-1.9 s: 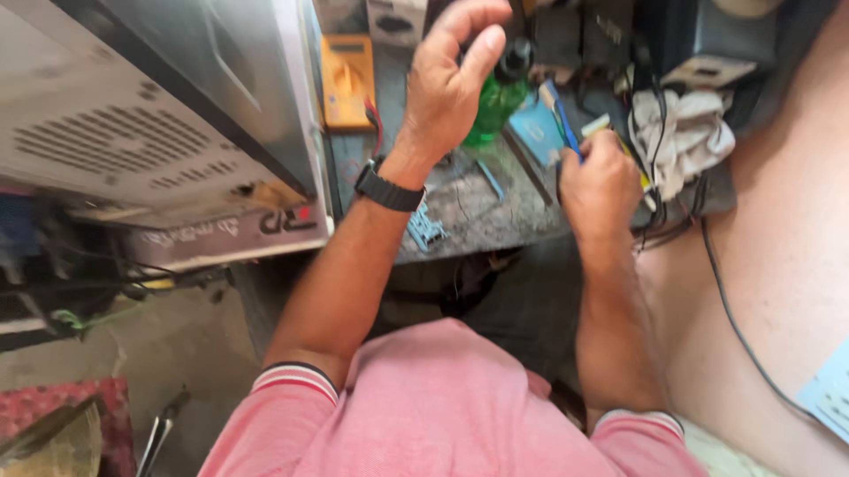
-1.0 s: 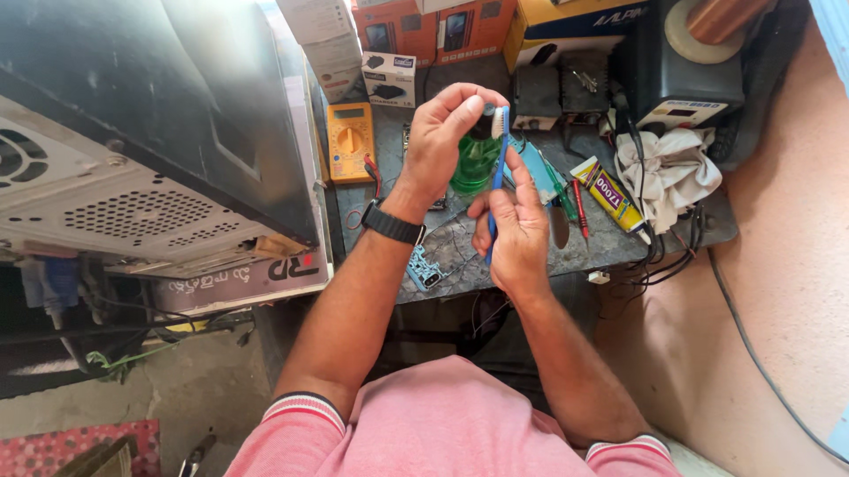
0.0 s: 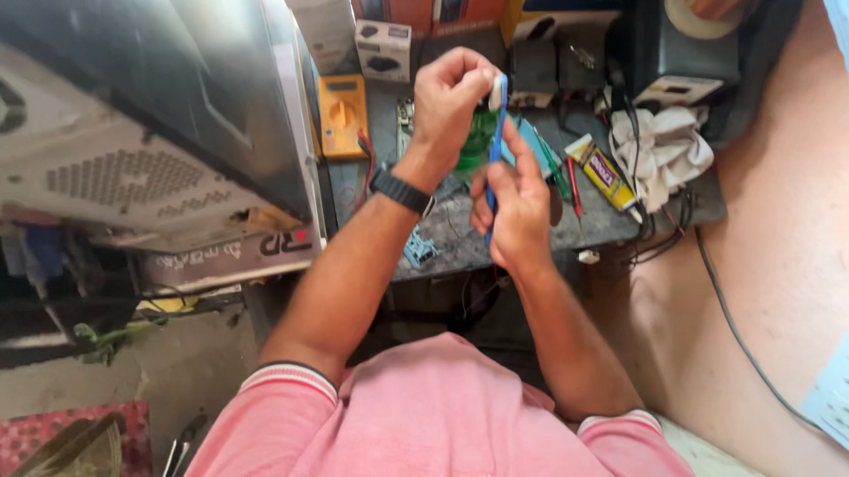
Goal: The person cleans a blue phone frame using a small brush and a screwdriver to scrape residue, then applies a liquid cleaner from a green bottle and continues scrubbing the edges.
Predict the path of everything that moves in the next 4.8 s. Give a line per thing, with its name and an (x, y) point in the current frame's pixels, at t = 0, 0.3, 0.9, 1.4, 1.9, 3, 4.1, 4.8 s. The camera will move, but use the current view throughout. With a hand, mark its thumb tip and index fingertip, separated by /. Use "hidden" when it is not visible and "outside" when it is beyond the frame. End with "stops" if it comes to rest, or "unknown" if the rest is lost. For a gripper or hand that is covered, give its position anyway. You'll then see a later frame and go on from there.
blue toothbrush: (495, 152) (489, 188) (467, 224) (453, 210) (457, 202) (460, 250) (433, 263) (450, 261)
blue phone frame: (438, 232) (438, 232) (438, 232) (435, 221) (432, 217) (436, 215) (439, 221) (437, 222)
left hand: (487, 80)/(493, 87) (438, 171)/(416, 145) (439, 237)/(417, 206) (441, 222)/(448, 210) (433, 243)/(455, 210) (433, 196)/(459, 180) (419, 171)/(481, 193) (414, 173)/(476, 196)
right hand: (492, 167)/(503, 124) (517, 188)/(519, 148) (493, 243)/(488, 210) (483, 237)/(475, 205) (487, 237)/(473, 205) (499, 271)/(473, 252) (465, 278)/(445, 255) (487, 282)/(469, 258)

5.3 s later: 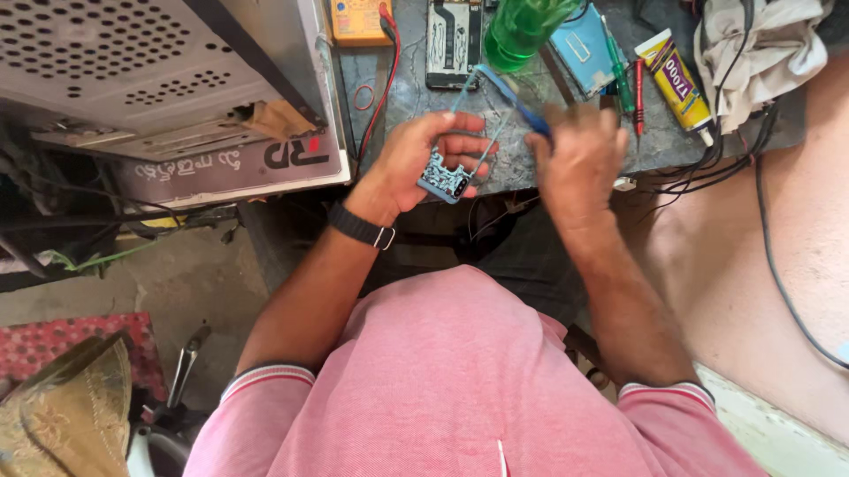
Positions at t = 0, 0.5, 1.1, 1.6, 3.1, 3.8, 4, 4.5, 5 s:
blue phone frame: (467, 135) (477, 140) (500, 164) (494, 119) (497, 132) (499, 124) (501, 126) (508, 132) (495, 136)
green spray bottle: (523, 28) (535, 51) (565, 105) (594, 113) (509, 224) (586, 205) (613, 194) (587, 178) hidden
left hand: (448, 115)/(481, 126) (462, 120)/(488, 135) (490, 119)/(530, 129) (461, 92)/(512, 101) (479, 108)/(515, 129) (473, 98)/(515, 118) (473, 98)/(520, 118) (484, 106)/(526, 125) (478, 115)/(513, 133)

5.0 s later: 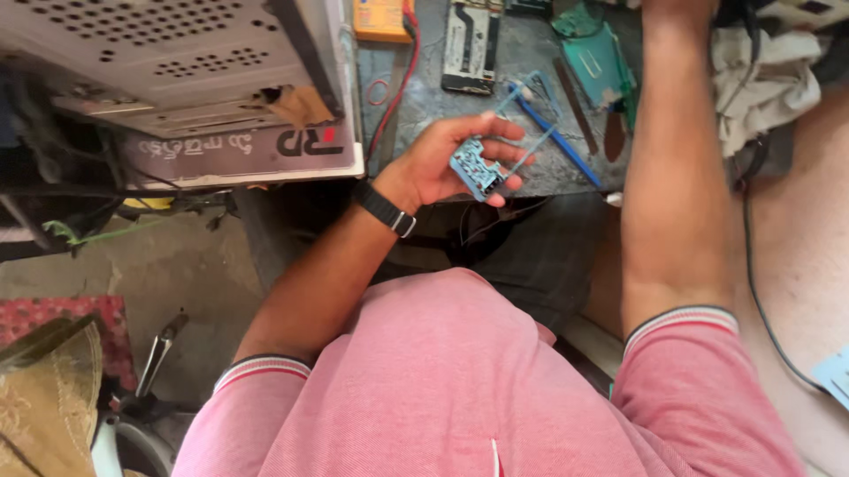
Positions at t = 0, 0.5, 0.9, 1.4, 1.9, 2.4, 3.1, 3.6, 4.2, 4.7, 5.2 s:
blue toothbrush: (557, 138) (557, 138) (546, 113) (561, 161) (575, 158) (584, 154) (514, 184) (516, 160) (578, 108) (581, 112) (587, 151)
blue phone frame: (503, 138) (505, 133) (495, 121) (503, 127) (504, 134) (500, 131) (498, 130) (501, 131) (511, 140) (509, 146) (500, 135)
left hand: (487, 116)/(520, 136) (490, 114)/(520, 134) (473, 111)/(512, 119) (475, 110)/(516, 115) (479, 112)/(523, 122) (480, 111)/(522, 121) (476, 105)/(517, 111) (437, 75)/(525, 102) (485, 106)/(525, 104) (502, 153)/(525, 97) (493, 142)/(513, 93)

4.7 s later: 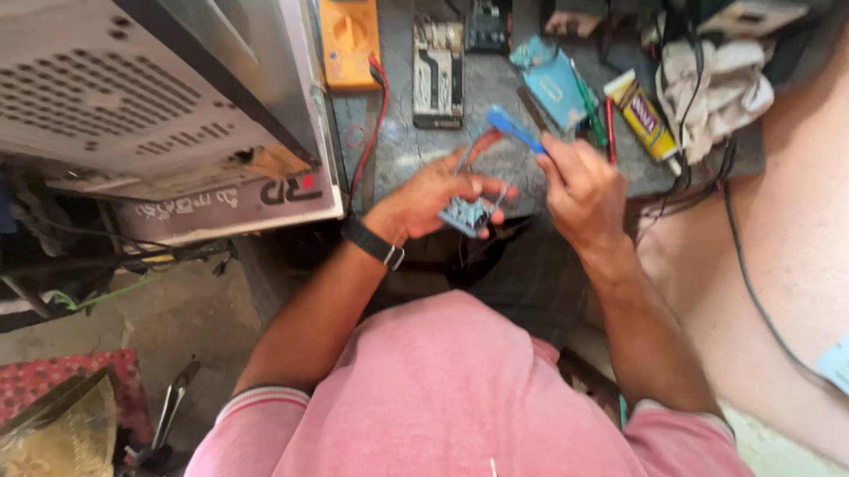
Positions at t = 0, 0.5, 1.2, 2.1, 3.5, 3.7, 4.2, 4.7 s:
blue toothbrush: (539, 147) (551, 181) (515, 222) (561, 154) (504, 122) stops
blue phone frame: (483, 178) (472, 167) (468, 164) (445, 143) (458, 177) (456, 181) (478, 204) (461, 204)
thin metal scraper blade: (536, 113) (536, 113) (536, 113) (536, 113) (533, 137) (536, 137) (554, 125) (558, 107)
left hand: (475, 185)/(494, 130) (465, 175)/(483, 127) (460, 168)/(480, 132) (442, 142)/(467, 141) (461, 202)/(436, 153) (455, 191)/(437, 170) (471, 197)/(489, 191) (457, 157)/(495, 155)
right hand: (548, 152)/(552, 131) (552, 186)/(558, 168) (525, 221)/(523, 201) (544, 167)/(549, 159) (511, 158)/(518, 151) (517, 159)/(522, 151) (527, 159)/(533, 156) (542, 140)/(546, 130)

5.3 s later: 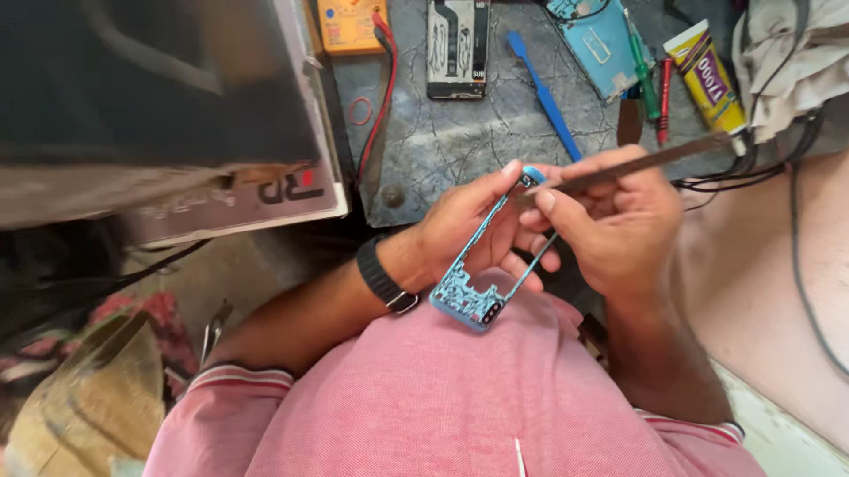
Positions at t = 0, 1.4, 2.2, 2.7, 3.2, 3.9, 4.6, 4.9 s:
blue phone frame: (496, 249) (515, 218) (512, 223) (514, 223) (522, 224) (513, 194) (507, 223) (506, 224)
thin metal scraper blade: (624, 168) (628, 165) (635, 169) (637, 169) (647, 173) (601, 156) (640, 166) (641, 184)
left hand: (509, 162)/(559, 185) (543, 150)/(589, 178) (547, 159)/(584, 183) (543, 159)/(580, 183) (526, 191)/(547, 202) (509, 181)/(522, 183) (520, 203)/(530, 212) (516, 203)/(526, 215)
right hand: (548, 195)/(569, 173) (562, 185)/(587, 175) (563, 186)/(588, 179) (562, 187)/(591, 176) (573, 182)/(605, 176) (542, 173)/(564, 158) (558, 188)/(592, 174) (556, 195)/(591, 181)

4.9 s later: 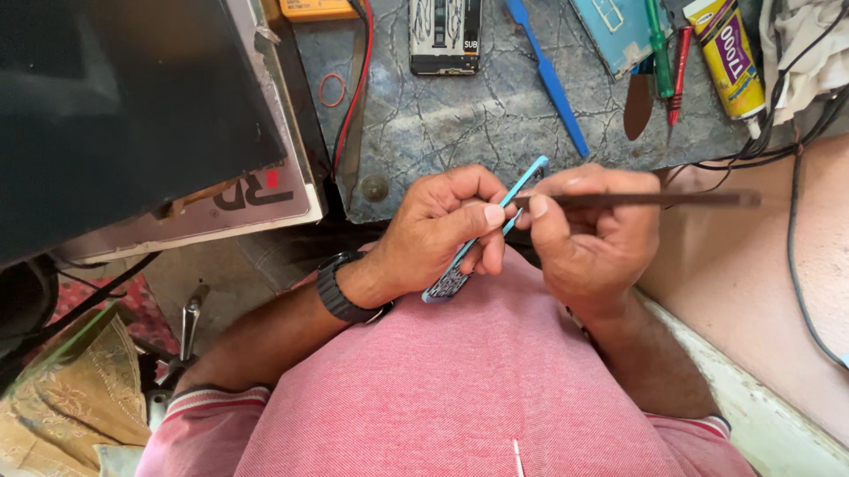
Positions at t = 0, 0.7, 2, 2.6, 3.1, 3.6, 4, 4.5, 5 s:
blue phone frame: (484, 231) (479, 234) (467, 235) (465, 236) (467, 241) (465, 242) (465, 237) (466, 249) (469, 225)
thin metal scraper blade: (637, 200) (613, 222) (625, 186) (617, 193) (607, 196) (609, 207) (607, 194) (604, 199) (601, 190)
left hand: (496, 208)/(507, 218) (489, 201)/(501, 218) (490, 197)/(506, 213) (488, 194)/(499, 212) (491, 195)/(499, 213) (490, 194)/(499, 214) (489, 193)/(500, 211) (492, 200)/(505, 215) (477, 203)/(500, 206)
right hand: (540, 197)/(580, 184) (529, 201)/(573, 184) (535, 185)/(576, 170) (532, 184)/(574, 169) (533, 174)/(566, 168) (531, 176)/(565, 169) (531, 182)/(568, 171) (533, 175)/(568, 164) (525, 182)/(561, 171)

